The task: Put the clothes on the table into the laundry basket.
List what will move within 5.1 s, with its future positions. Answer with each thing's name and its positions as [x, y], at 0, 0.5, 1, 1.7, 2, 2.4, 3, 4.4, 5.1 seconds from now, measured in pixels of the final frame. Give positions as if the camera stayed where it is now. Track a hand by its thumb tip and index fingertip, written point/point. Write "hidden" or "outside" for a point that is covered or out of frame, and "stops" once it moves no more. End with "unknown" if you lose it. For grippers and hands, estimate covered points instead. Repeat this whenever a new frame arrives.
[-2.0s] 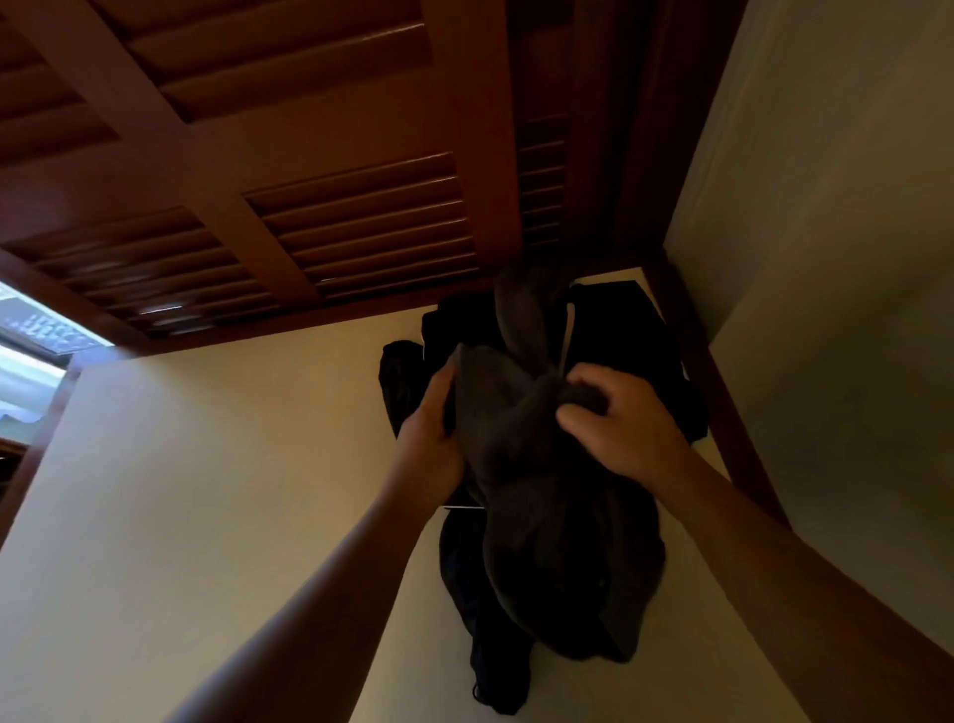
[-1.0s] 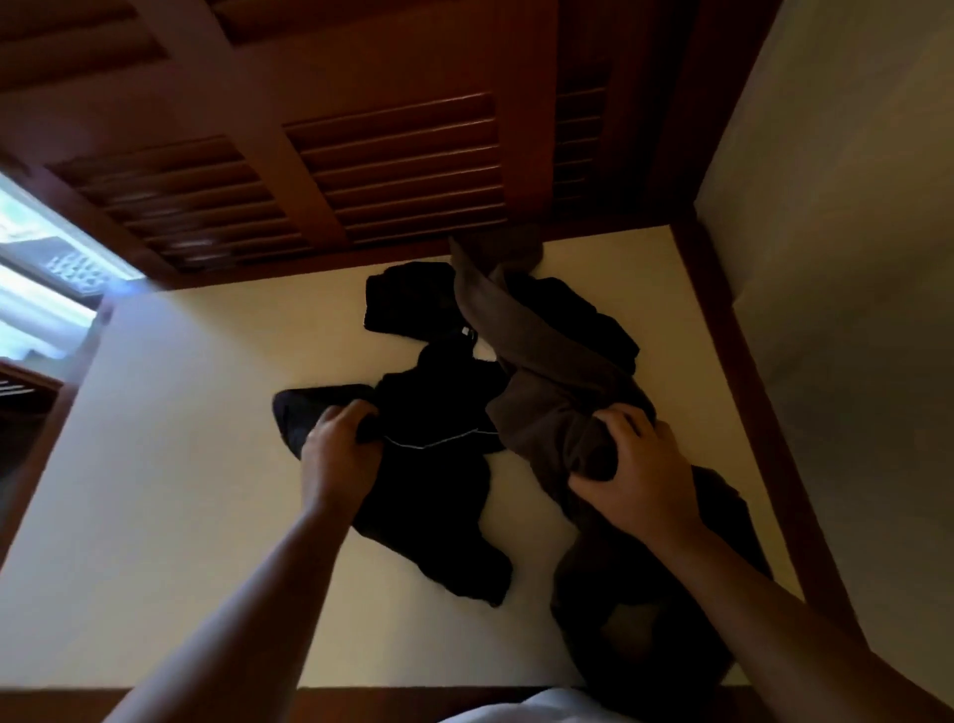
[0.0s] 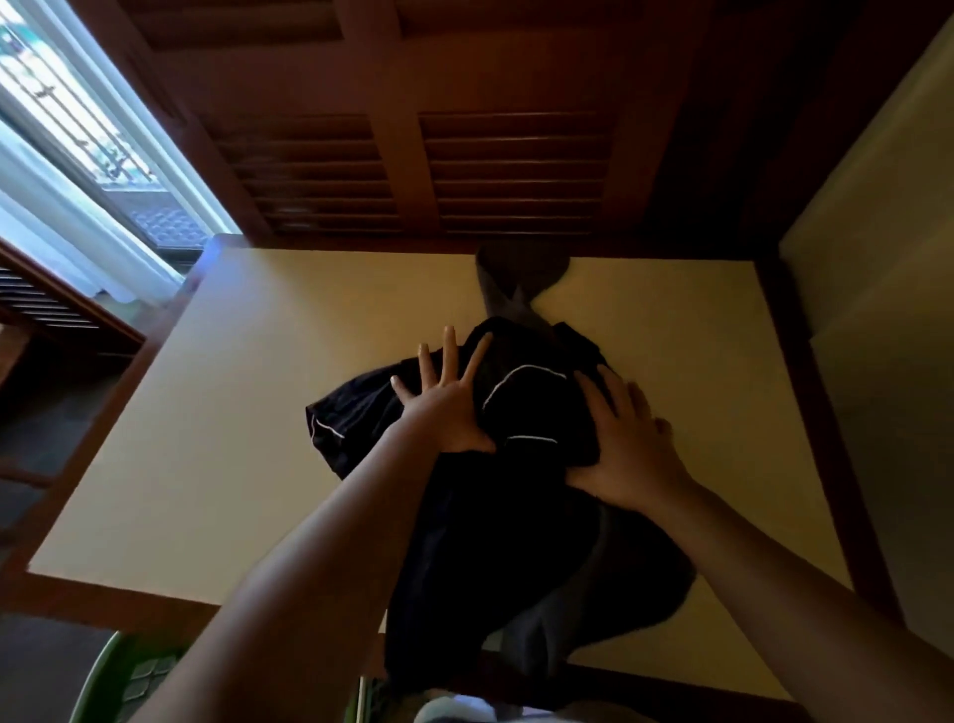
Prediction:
grey-brown sweatpants: [604, 514] [574, 500] [460, 517] outside outside outside outside outside outside
black garment with white piping: [477, 462] [445, 490] [220, 701] outside stops
left hand: [496, 455]/[487, 341] [443, 451]/[436, 399] [239, 648]/[230, 618] outside outside outside outside outside outside
right hand: [544, 477]/[579, 373] [549, 525]/[549, 421] [431, 599]/[429, 514] outside outside outside outside outside outside

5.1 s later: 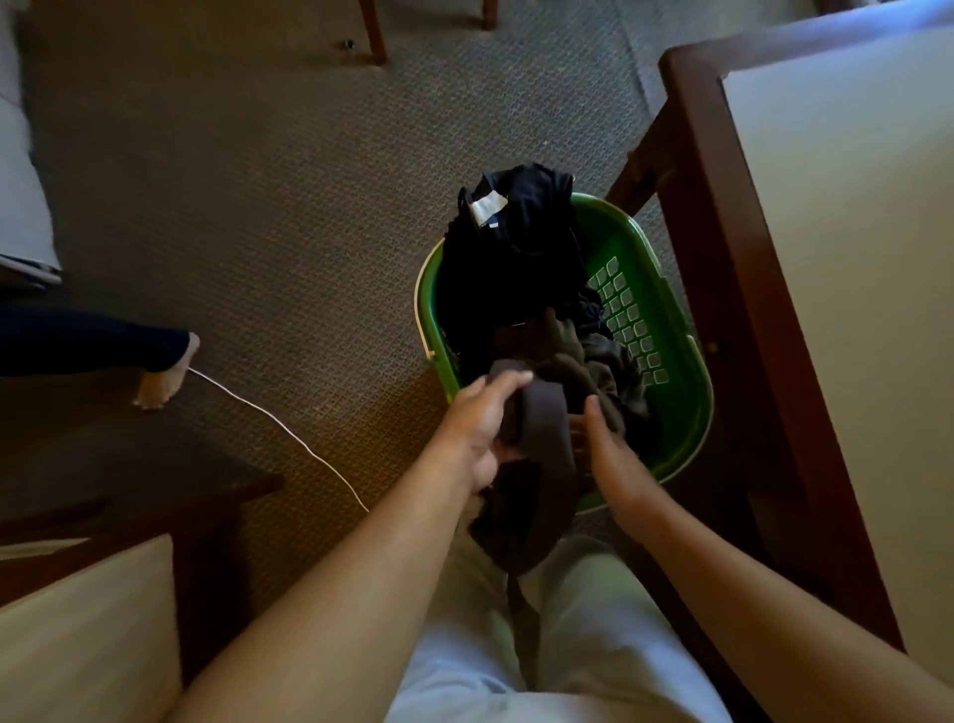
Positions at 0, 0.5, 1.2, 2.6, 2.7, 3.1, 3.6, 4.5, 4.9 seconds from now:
grey-brown sweatpants: [544, 410] [556, 390] [556, 390] [563, 406] [562, 402] [559, 417] [572, 393] stops
black garment with white piping: [510, 250] [510, 250] [521, 229] [519, 308] [519, 306] [525, 306] [543, 288] stops
left hand: [532, 380]/[530, 378] [488, 423]/[481, 404] [509, 248]/[469, 205] [529, 375]/[501, 323] [527, 374]/[502, 323] [537, 386]/[505, 329] [536, 389]/[537, 336] [555, 356]/[617, 300] [553, 378]/[613, 321]
right hand: [589, 403]/[546, 421] [547, 469]/[560, 433] [550, 273]/[556, 242] [560, 361]/[542, 317] [555, 353]/[542, 317] [564, 392]/[555, 336] [604, 420]/[601, 362] [608, 449]/[664, 422] [610, 510]/[667, 483]

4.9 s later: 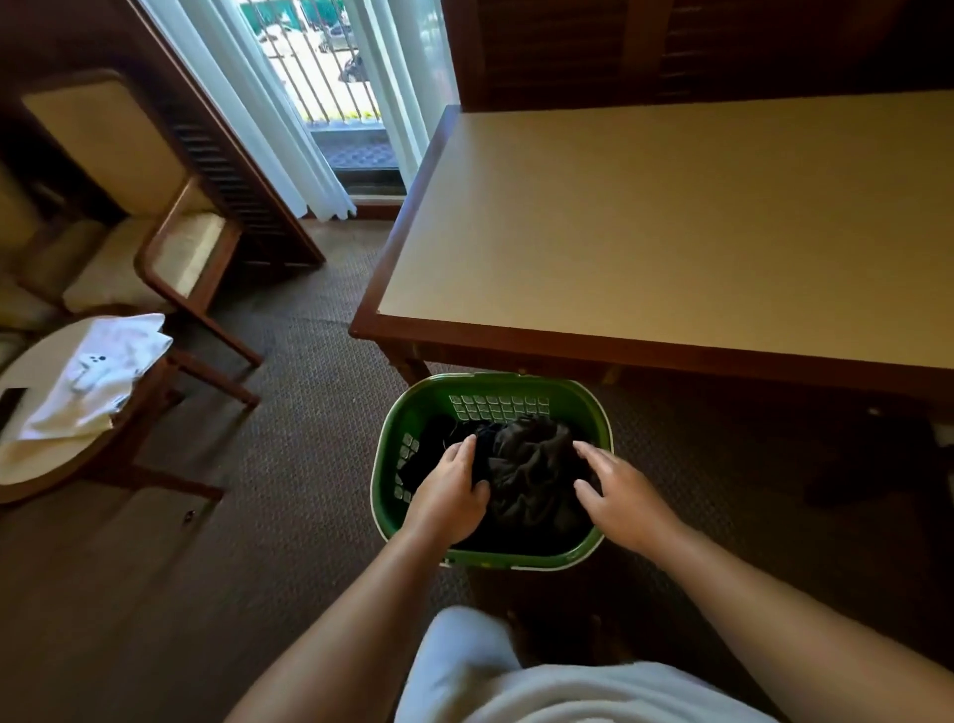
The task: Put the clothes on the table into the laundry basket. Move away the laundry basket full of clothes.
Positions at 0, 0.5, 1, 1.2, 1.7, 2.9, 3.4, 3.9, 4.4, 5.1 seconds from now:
green plastic laundry basket: [492, 470] [492, 470] [497, 473] [500, 477] [481, 526] [264, 473] [251, 410] [241, 364] [263, 318] [286, 285]
left hand: [485, 477]/[469, 427] [408, 460]/[405, 423] [399, 460]/[386, 448] [400, 463]/[390, 453] [353, 511]/[346, 504] [127, 463]/[123, 457] [131, 389]/[127, 381] [159, 305]/[163, 295] [218, 237]/[225, 226] [292, 211]/[298, 206]
right hand: [576, 480]/[577, 438] [535, 469]/[549, 452] [574, 455]/[610, 455] [583, 465]/[597, 469] [584, 496]/[597, 524] [351, 446]/[375, 471] [331, 399]/[356, 421] [290, 384]/[305, 415] [284, 374]/[285, 403] [270, 348]/[260, 366]

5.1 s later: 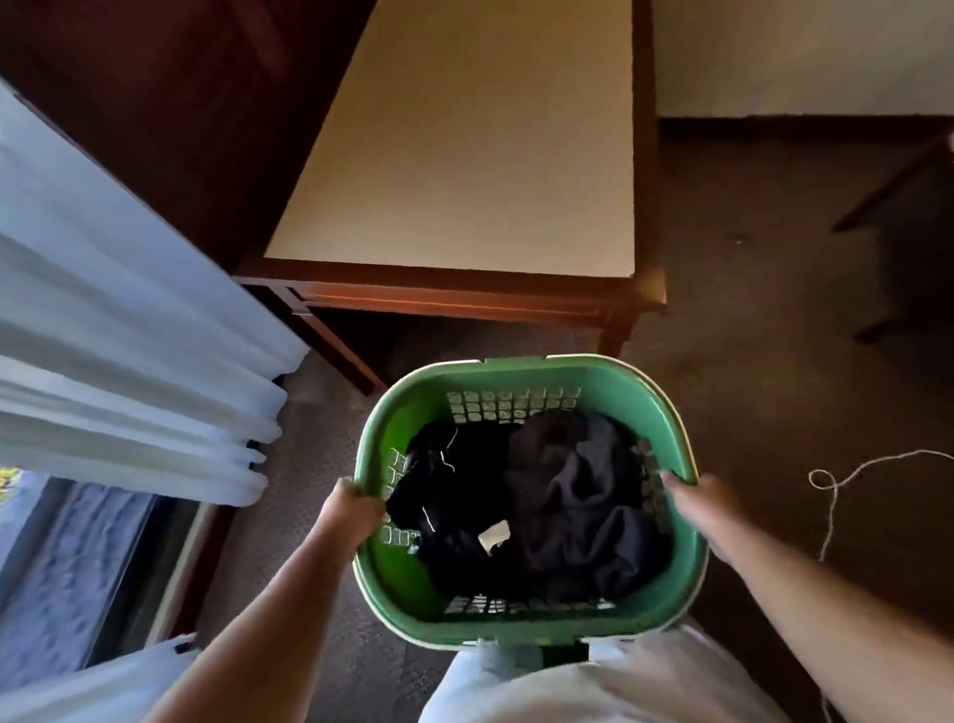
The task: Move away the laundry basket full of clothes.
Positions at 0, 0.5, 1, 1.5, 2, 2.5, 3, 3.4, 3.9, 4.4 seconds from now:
grey-brown sweatpants: [578, 504] [578, 504] [578, 504] [578, 504] [578, 504] [578, 504] [578, 504] [533, 425] [533, 423] [537, 414]
black garment with white piping: [455, 504] [455, 504] [455, 504] [455, 504] [455, 504] [455, 504] [455, 504] [451, 418] [451, 422] [447, 410]
green plastic laundry basket: [529, 501] [512, 461] [496, 422] [501, 424] [501, 428] stops
left hand: [385, 510]/[371, 507] [394, 454]/[388, 449] [408, 440]/[385, 402] [487, 513]/[479, 455] [449, 518]/[449, 494] [446, 521]/[447, 498] [487, 483]/[475, 453] [467, 461]/[457, 442] [465, 472]/[453, 444] [496, 439]/[492, 403]
right hand: [659, 473]/[675, 501] [638, 454]/[639, 486] [603, 454]/[623, 434] [534, 487]/[559, 452] [544, 572]/[553, 544] [539, 534]/[544, 515] [528, 493]/[546, 460] [512, 463]/[527, 447] [487, 463]/[493, 433] [506, 442]/[519, 408]

